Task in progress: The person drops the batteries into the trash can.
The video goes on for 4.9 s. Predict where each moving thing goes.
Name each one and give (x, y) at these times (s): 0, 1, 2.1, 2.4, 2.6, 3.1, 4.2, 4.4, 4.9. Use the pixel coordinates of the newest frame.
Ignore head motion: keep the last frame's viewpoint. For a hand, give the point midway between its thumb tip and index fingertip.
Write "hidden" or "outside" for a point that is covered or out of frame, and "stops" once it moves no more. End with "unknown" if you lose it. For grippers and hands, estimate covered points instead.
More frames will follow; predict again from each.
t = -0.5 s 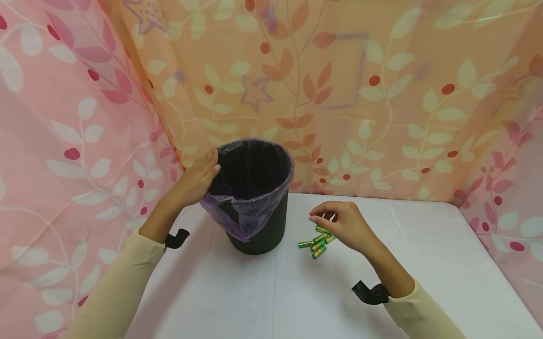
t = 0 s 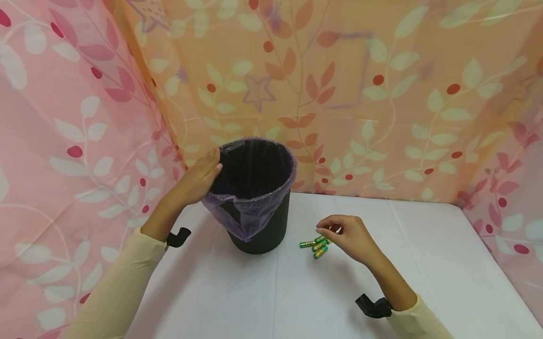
right hand: (317, 232) (323, 237) (338, 237) (337, 238) (337, 238) (337, 238) (337, 247) stops

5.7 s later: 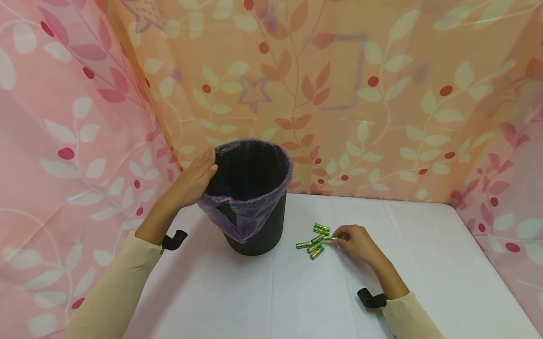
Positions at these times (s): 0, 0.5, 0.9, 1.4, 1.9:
green and gold battery: (330, 237) (326, 231) (323, 218) (314, 194) hidden
right hand: (334, 241) (329, 233) (326, 221) (317, 197) unknown

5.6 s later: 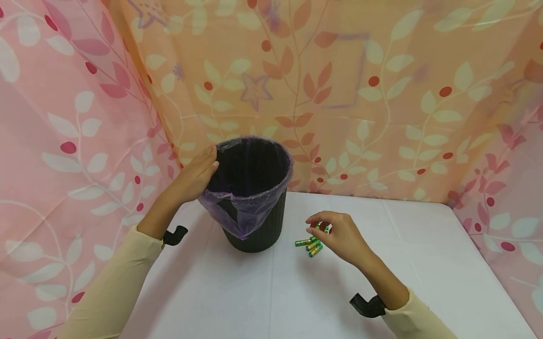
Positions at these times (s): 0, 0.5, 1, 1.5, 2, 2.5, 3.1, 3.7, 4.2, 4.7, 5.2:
green and gold battery: (316, 250) (316, 250) (316, 250) (316, 250) (316, 250) (316, 250) (318, 252) (319, 255) (317, 252) (318, 247) (318, 238)
right hand: (306, 230) (306, 242) (308, 248) (313, 251) (316, 253) (315, 254) (317, 257) (319, 259) (317, 256) (318, 251) (318, 244)

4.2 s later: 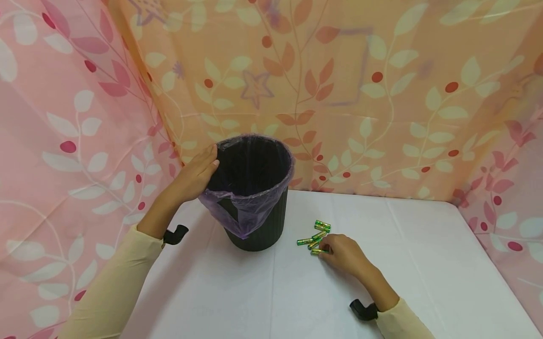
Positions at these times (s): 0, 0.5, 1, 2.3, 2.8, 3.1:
green and gold battery: (319, 251) (319, 247) (320, 238) (314, 198) (301, 181) (293, 174)
right hand: (319, 255) (319, 251) (319, 243) (317, 205) (303, 188) (296, 180)

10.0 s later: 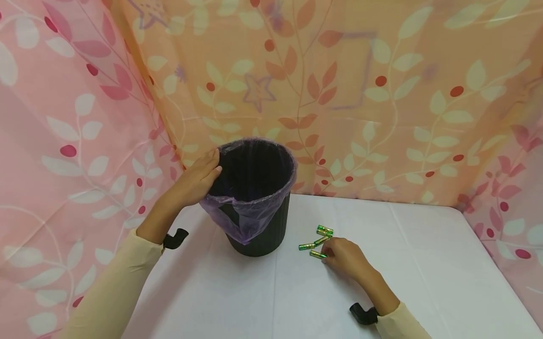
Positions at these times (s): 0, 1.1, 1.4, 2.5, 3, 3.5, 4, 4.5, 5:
green and gold battery: (318, 254) (318, 254) (316, 251) (318, 243) (318, 242) (318, 241) (317, 225) (314, 203) (300, 184)
right hand: (322, 261) (323, 258) (322, 255) (320, 248) (319, 245) (319, 241) (316, 226) (314, 205) (300, 185)

